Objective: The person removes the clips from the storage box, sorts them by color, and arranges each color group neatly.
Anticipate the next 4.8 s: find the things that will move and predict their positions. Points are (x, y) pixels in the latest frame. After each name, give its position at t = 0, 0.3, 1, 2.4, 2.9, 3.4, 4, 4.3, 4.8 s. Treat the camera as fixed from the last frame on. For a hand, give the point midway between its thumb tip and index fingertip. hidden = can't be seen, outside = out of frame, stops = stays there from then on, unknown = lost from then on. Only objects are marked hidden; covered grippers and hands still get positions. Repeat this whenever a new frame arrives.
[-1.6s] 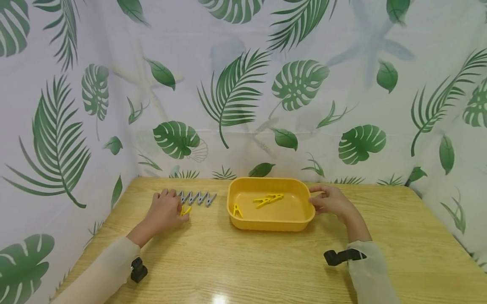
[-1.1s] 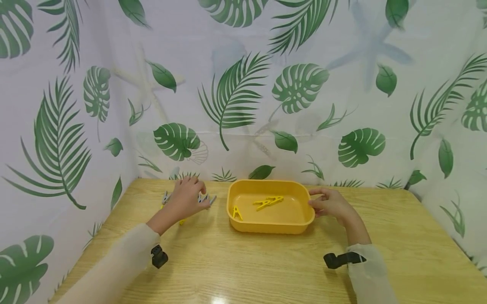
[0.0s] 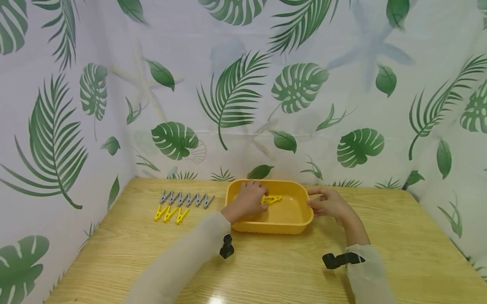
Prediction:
yellow clothes clip: (264, 202) (266, 203) (265, 203) (242, 188) (209, 191) (196, 203) (192, 211) stops
left hand: (274, 197) (274, 198) (271, 202) (249, 186) (218, 189) (205, 201) (201, 208) (200, 212) (200, 214)

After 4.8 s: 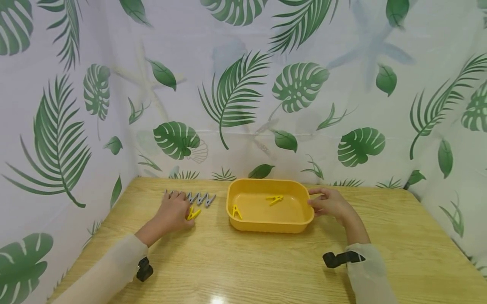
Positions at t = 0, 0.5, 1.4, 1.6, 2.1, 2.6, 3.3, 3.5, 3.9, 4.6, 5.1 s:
left hand: (201, 213) (200, 215) (200, 216) (201, 215) (213, 203) (237, 190) (245, 200) (244, 200) (246, 199) (245, 198) (247, 202)

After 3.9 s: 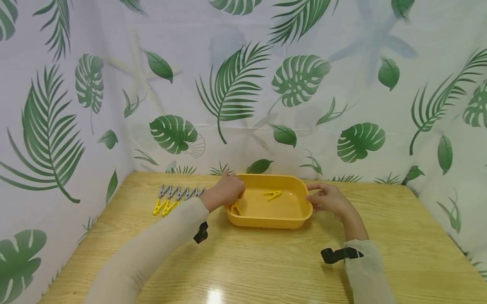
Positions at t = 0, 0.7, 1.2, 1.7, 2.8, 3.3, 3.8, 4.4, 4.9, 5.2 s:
yellow clothes clip: (236, 209) (236, 209) (243, 210) (249, 204) (242, 191) (235, 186) (212, 191) (203, 205) (202, 208) (200, 209)
left hand: (244, 195) (243, 194) (245, 198) (248, 199) (242, 191) (236, 188) (214, 193) (209, 205) (207, 210) (206, 210)

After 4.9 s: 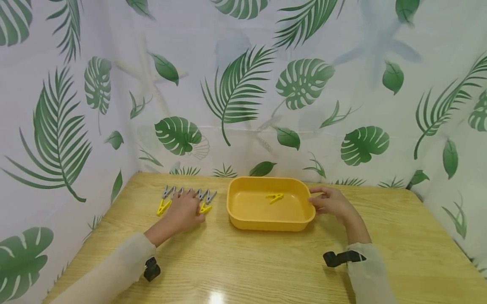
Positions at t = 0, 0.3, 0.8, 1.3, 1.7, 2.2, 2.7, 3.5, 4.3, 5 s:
yellow clothes clip: (275, 198) (275, 198) (275, 198) (275, 198) (275, 198) (275, 198) (275, 198) (281, 198) (284, 204) (287, 195)
left hand: (210, 211) (209, 211) (209, 213) (210, 212) (211, 210) (236, 189) (285, 188) (286, 197) (287, 201) (291, 192)

